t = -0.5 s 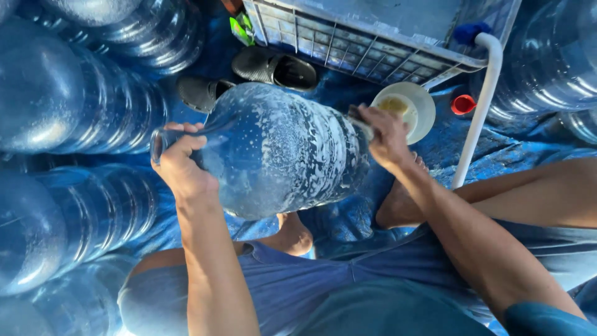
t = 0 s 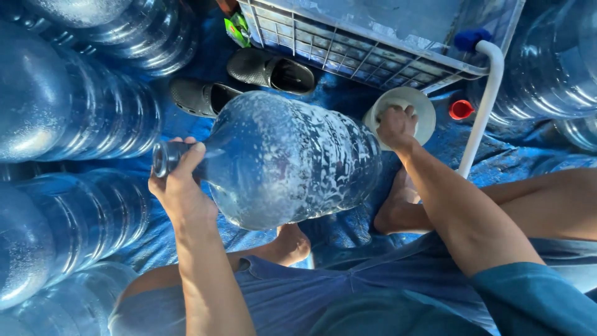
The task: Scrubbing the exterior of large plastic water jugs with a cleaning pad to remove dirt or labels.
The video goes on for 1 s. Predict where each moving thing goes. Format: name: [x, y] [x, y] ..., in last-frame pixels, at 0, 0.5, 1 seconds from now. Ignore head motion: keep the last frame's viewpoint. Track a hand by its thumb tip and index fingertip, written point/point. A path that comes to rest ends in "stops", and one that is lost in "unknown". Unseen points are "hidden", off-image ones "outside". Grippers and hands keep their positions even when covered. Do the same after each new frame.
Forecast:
dark scrubbing pad: [384, 116] [367, 98] [337, 158]
left hand: [203, 144]/[182, 141] [198, 136]/[177, 139] [195, 132]/[176, 136]
right hand: [384, 121]/[388, 118] [372, 106]/[368, 95] [334, 169]/[339, 142]

